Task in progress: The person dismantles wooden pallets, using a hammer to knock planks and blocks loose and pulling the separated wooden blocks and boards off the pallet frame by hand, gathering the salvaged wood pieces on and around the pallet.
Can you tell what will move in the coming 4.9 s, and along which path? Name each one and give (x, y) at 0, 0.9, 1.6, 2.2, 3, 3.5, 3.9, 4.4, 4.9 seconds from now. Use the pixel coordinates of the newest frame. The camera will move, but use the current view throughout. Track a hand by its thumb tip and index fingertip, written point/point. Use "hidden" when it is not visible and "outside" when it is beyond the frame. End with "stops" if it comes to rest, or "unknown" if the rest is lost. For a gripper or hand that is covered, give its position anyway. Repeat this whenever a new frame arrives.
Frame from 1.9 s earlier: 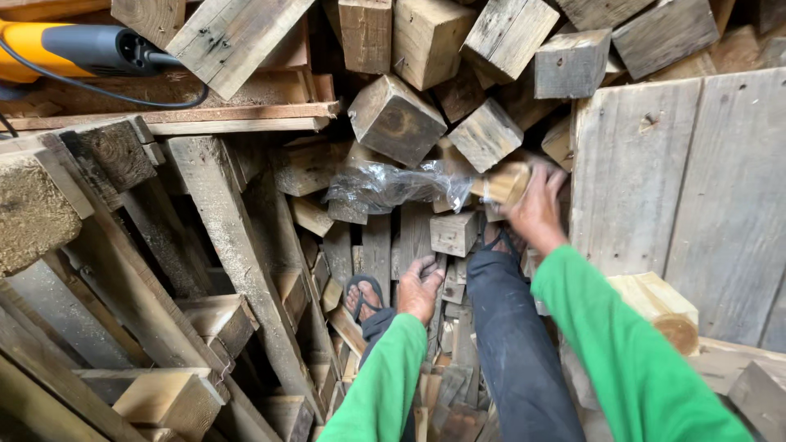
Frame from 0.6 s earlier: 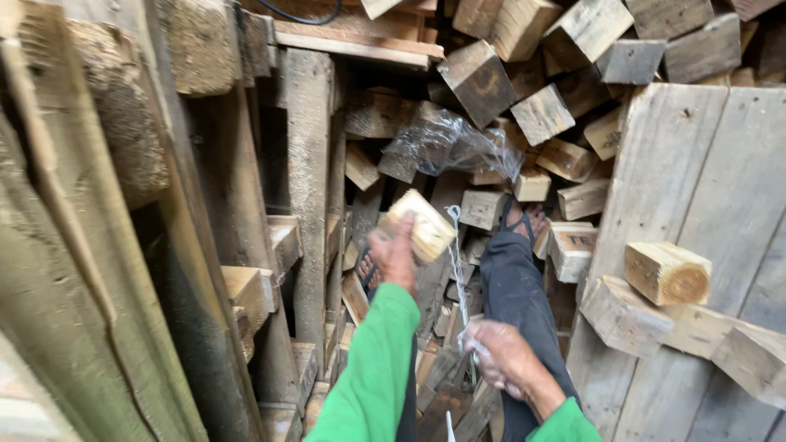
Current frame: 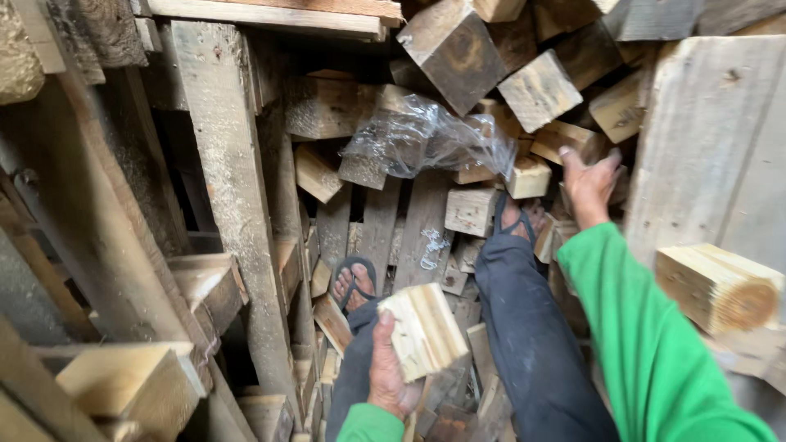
pale wooden block with nail marks: (421, 331) (454, 435) hidden outside outside stops
pale wooden block with brown stain: (565, 142) (625, 314) hidden outside outside stops
clear crumpled plastic wrap: (427, 140) (427, 140) (427, 140) (427, 140) (427, 140) (427, 140) (427, 140) (427, 140) (391, 206)
left hand: (381, 311)/(414, 294) (385, 392)/(458, 351) unknown
right hand: (548, 127)/(621, 120) (630, 390)/(737, 296) unknown

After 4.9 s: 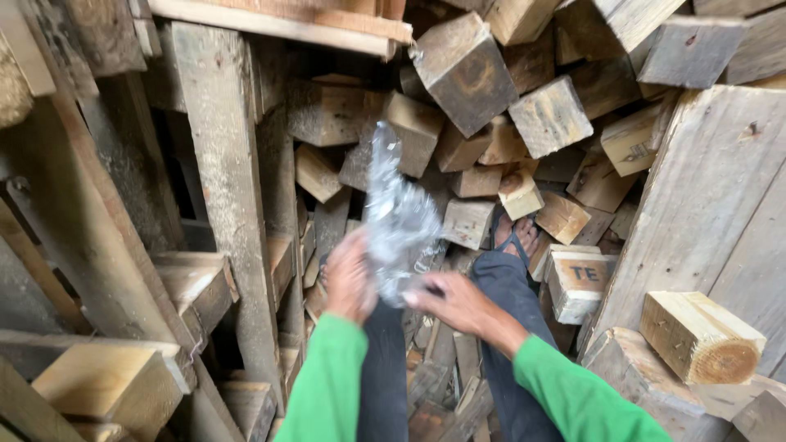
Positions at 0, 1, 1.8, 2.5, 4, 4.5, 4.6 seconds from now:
pale wooden block with a split: (632, 141) (627, 132) (449, 344) outside outside outside outside
clear crumpled plastic wrap: (397, 221) (349, 187) (349, 187) (349, 187) hidden hidden hidden
left hand: (363, 217)/(379, 208) (423, 300)/(420, 277) (429, 281)/(469, 226) outside outside outside outside
right hand: (405, 283)/(404, 279) (618, 103)/(630, 111) (509, 405)/(532, 332) outside outside outside outside

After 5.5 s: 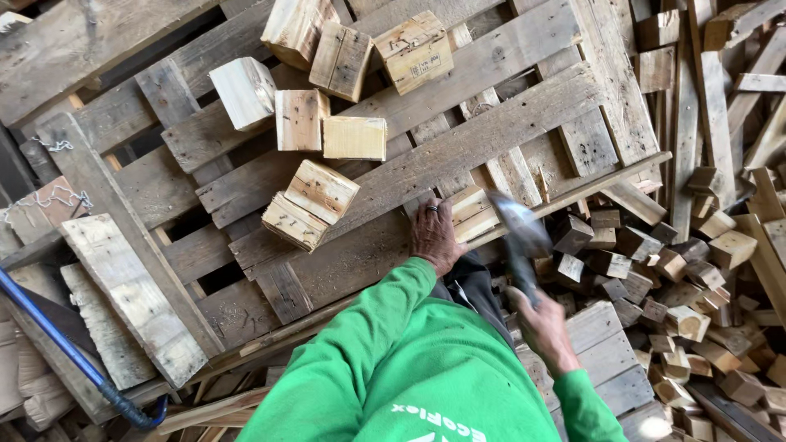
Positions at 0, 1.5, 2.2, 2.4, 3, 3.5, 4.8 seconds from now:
claw hammer: (521, 260) (571, 153) outside outside outside outside outside
left hand: (468, 245)/(448, 201) (457, 237)/(436, 195) outside outside outside outside outside
right hand: (523, 291)/(522, 303) (571, 196)/(573, 200) outside outside outside outside outside

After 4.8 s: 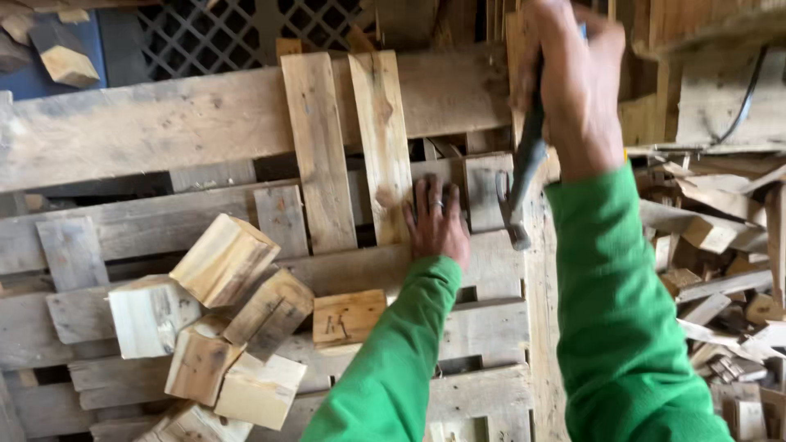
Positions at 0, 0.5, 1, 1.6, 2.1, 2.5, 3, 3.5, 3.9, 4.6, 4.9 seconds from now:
claw hammer: (531, 147) (679, 324) (564, 168) (538, 153) (525, 105) (668, 380) (567, 218) (522, 128) (503, 178) (557, 366) (570, 409)
left hand: (460, 218)/(454, 189) (460, 209)/(455, 183) (461, 217)/(457, 192) (459, 220)/(452, 192) (455, 205)/(448, 175) (456, 197)/(450, 170) (454, 210)/(449, 181) (465, 218)/(453, 185) (461, 212)/(452, 184) (457, 193)/(454, 159) (462, 197)/(454, 171)
right hand: (562, 21)/(551, 86) outside/(767, 359) (626, 21)/(612, 81) (560, 81)/(556, 125) outside/(534, 18) outside/(740, 285) (610, 105)/(598, 158) outside/(558, 22) (562, 125)/(550, 175) (683, 335)/(657, 338) outside/(601, 438)

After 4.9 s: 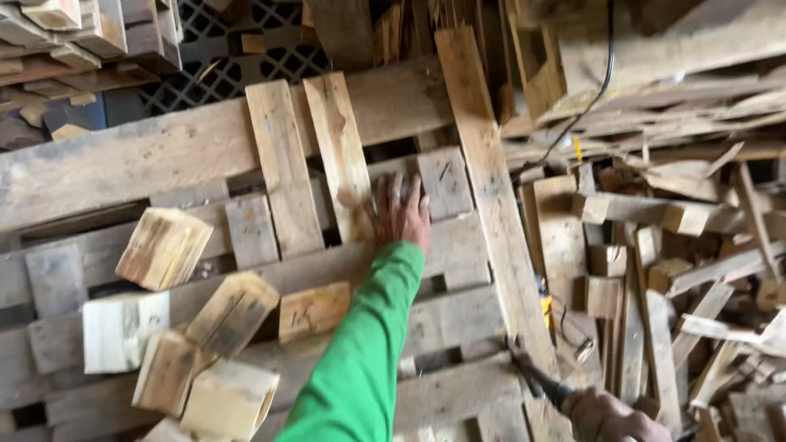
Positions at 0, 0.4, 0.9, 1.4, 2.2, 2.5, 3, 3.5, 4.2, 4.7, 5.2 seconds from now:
whitish wooden block: (125, 331) (125, 331) (125, 331) (125, 331) (125, 331) (125, 331) (125, 331) (141, 299) (9, 408) (117, 179) (92, 189)
claw hammer: (555, 390) outside outside (500, 438) (257, 299) (277, 302) stops
grey slatted pallet panel: (295, 362) (295, 362) (295, 362) (295, 362) (295, 362) (295, 362) (295, 362) (295, 362) (295, 362) (295, 362) (256, 317)
left hand: (426, 201)/(415, 178) (496, 213)/(454, 180) (500, 399)/(506, 368) outside/(331, 412) outside/(323, 418) outside outside outside (22, 355)/(9, 354) (39, 342)/(11, 341) outside/(6, 329)
right hand: (608, 425)/(600, 424) outside outside outside (300, 376)/(311, 328) (350, 433)/(369, 401) (104, 406)/(106, 378) (139, 344)/(103, 288) outside (120, 220)/(110, 175) (89, 299)/(126, 280)

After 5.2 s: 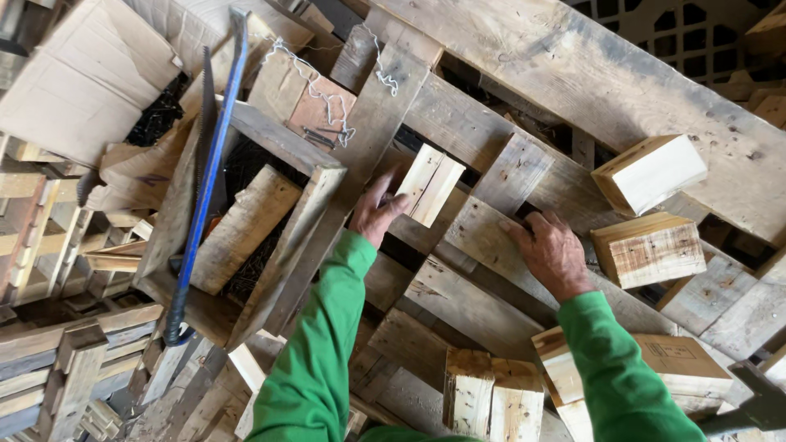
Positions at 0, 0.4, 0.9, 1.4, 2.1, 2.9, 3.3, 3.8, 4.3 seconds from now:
pale wooden block with a split: (429, 185) (430, 184) (467, 173) (497, 162) (501, 163) (493, 167) hidden hidden hidden
whitish wooden block: (650, 174) (650, 174) (650, 174) (650, 174) (650, 174) (653, 167) (653, 340) outside outside
grey slatted pallet panel: (632, 381) (635, 380) (644, 388) (657, 384) (658, 388) outside stops
left hand: (415, 202)/(397, 170) (440, 171)/(428, 142) (469, 160)/(464, 128) (506, 131)/(521, 116) (502, 145)/(519, 136) (509, 273)/(473, 213) (510, 252)/(479, 191) outside outside
right hand: (504, 227)/(526, 227) (517, 229)/(532, 243) (525, 238)/(535, 248) (518, 238)/(529, 247) (516, 241)/(530, 255) (611, 200)/(697, 123) (692, 412)/(662, 318) outside outside

